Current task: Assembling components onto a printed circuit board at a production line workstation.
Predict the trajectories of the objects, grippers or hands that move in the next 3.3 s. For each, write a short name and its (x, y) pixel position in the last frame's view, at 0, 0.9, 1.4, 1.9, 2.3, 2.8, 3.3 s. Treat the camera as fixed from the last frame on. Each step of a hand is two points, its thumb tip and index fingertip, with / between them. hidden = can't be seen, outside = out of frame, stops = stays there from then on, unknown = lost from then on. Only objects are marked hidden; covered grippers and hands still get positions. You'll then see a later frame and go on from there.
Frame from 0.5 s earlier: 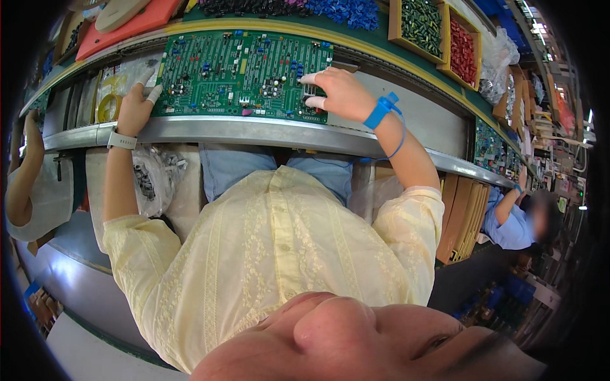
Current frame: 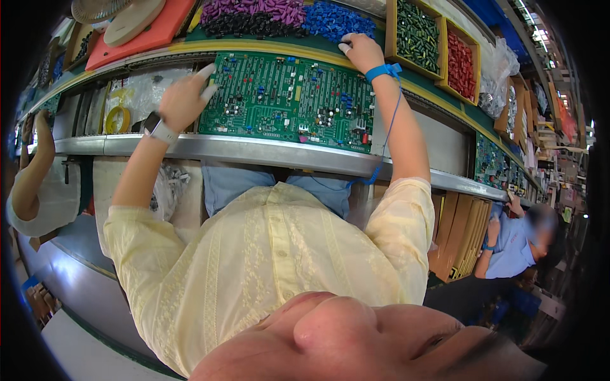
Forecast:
small blue capacitor: hidden hidden (266, 29) (251, 67) hidden hidden hidden
small blue capacitor: hidden hidden hidden hidden hidden (336, 38) (279, 61)
left hand: (215, 88)/(215, 66) (327, 43)/(329, 39) (263, 32)/(270, 23) (248, 69)/(250, 62) (253, 80)/(253, 76) (256, 83)/(257, 79) (255, 51)/(258, 43)
right hand: (341, 45)/(344, 41) (323, 67)/(324, 62) (266, 81)/(263, 78) (275, 74)/(273, 67) (327, 36)/(327, 32) (337, 40)/(338, 38) (285, 63)/(281, 59)

